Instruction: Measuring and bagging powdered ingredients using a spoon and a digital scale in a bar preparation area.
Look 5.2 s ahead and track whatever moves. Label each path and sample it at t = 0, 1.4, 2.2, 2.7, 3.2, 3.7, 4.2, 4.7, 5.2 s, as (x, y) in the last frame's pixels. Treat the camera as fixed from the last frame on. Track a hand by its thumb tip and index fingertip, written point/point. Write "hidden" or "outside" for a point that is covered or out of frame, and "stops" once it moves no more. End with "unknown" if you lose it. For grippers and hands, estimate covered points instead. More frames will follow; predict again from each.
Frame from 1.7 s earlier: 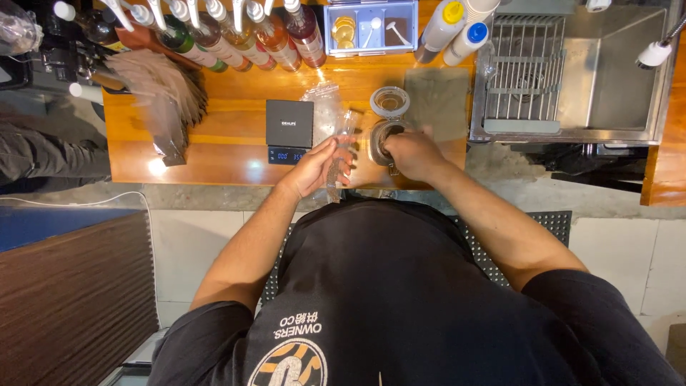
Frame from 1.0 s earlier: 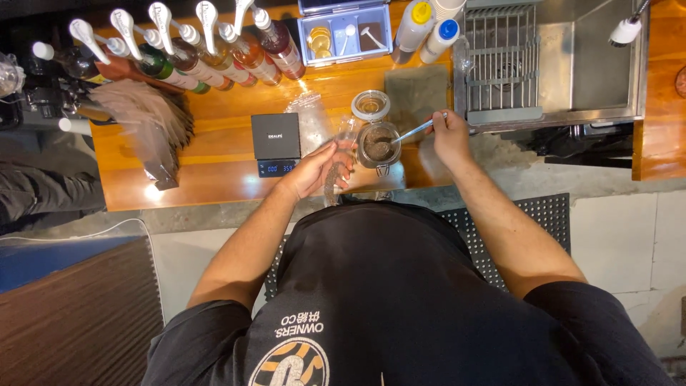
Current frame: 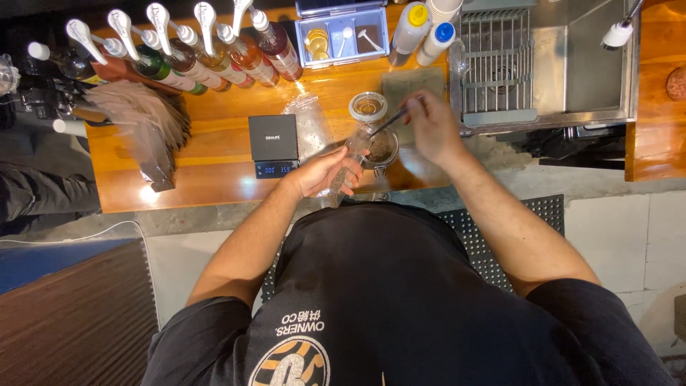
long metal spoon: (388, 121) (404, 133) (414, 120) (383, 129) (386, 137) (378, 143) (407, 133) (414, 124) (381, 129)
clear plastic bag with brown powder: (346, 166) (333, 166) (337, 166) (343, 170) (331, 170) (329, 173) (337, 170) (337, 170) (343, 172)
left hand: (345, 145)/(367, 161) (331, 146)/(351, 150) (333, 147)/(355, 153) (342, 147)/(364, 157) (327, 150)/(347, 155) (324, 153)/(345, 155) (334, 149)/(355, 154) (333, 148)/(355, 156) (341, 148)/(364, 159)
right hand: (413, 100)/(400, 108) (430, 113)/(419, 122) (452, 99)/(438, 105) (406, 109)/(394, 116) (400, 118)/(395, 123) (387, 131)/(384, 139) (440, 111)/(427, 118) (453, 105)/(439, 111) (407, 109)/(396, 117)

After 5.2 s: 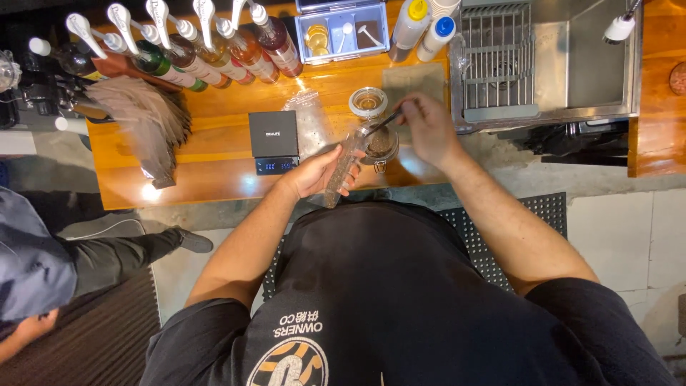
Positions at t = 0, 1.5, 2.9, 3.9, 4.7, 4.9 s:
clear plastic bag with brown powder: (343, 166) (350, 158) (152, 154) (156, 166) stops
empty clear zip bag: hidden hidden hidden (318, 137) (331, 161) (342, 159)
left hand: (341, 143)/(364, 154) (361, 179)/(374, 158) (154, 179)/(155, 177) (241, 213)/(232, 191) (321, 152)/(325, 150) (337, 167)/(334, 168)
right hand: (407, 103)/(396, 111) (358, 138)/(362, 137) (342, 174)/(341, 174) (324, 149)/(330, 148) (346, 186)/(348, 176) (353, 174)/(357, 147)

